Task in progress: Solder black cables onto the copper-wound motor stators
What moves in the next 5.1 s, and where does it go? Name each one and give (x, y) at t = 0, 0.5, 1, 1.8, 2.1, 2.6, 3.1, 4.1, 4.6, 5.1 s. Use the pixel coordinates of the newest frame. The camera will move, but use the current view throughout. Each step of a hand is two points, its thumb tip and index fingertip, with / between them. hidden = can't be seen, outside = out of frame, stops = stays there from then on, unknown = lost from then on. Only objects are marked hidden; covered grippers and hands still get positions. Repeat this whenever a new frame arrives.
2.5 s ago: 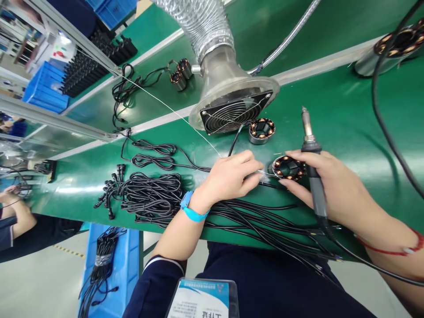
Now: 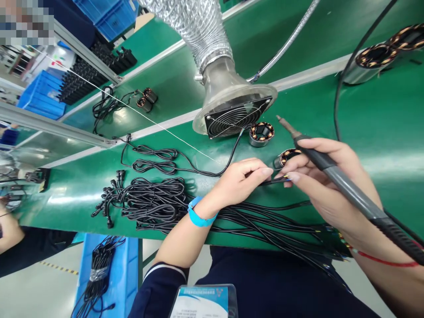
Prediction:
soldering iron: (331, 170) (325, 176) (358, 182) (349, 185) (347, 177) (327, 161) (312, 166) (359, 207) (355, 209) hidden
copper-wound motor stator: (288, 160) (288, 160) (288, 160) (288, 160) (288, 160) (296, 159) (292, 160) (297, 161) stops
black cable: (201, 173) (201, 173) (205, 173) stops
left hand: (282, 169)/(266, 184) (291, 181)/(277, 187) (272, 161)/(270, 167) (272, 161)/(269, 166) (272, 160)/(269, 166) (274, 158)/(270, 165) (270, 159)/(268, 164) (275, 166)/(276, 173) stops
right hand: (286, 173)/(299, 146) (284, 178)/(292, 152) (337, 181)/(336, 172) (328, 185)/(324, 176) (316, 179)/(318, 159) (289, 165)/(302, 129) (281, 169)/(289, 140) (343, 216)/(343, 196) (334, 210)/(331, 202) unknown

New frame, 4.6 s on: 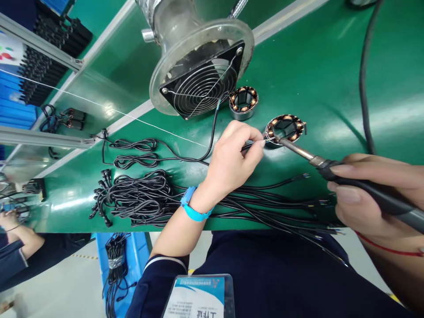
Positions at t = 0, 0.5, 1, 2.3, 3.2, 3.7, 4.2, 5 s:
soldering iron: (354, 180) hidden hidden (315, 150) (338, 182) (352, 202) (359, 190) (349, 145)
left hand: (258, 140)/(260, 148) (258, 140)/(259, 148) (259, 138)/(259, 145) (266, 143)/(271, 144) (260, 153)/(261, 159) (261, 153)/(261, 157) (263, 152)/(263, 157) (262, 151)/(260, 148)

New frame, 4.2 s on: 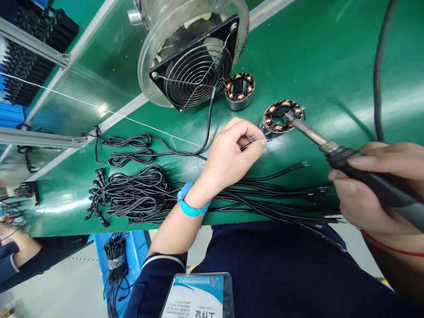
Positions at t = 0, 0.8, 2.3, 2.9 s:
soldering iron: (361, 172) (352, 125) (303, 125) (310, 110)
copper-wound motor stator: (282, 119) (282, 119) (280, 132) (281, 127)
left hand: (261, 141)/(261, 146) (260, 140)/(258, 137) (274, 125)/(252, 140) (265, 127)/(260, 139)
right hand: (316, 174)/(328, 161) (300, 132)/(294, 93) (268, 140)/(262, 114) (274, 121)/(275, 89)

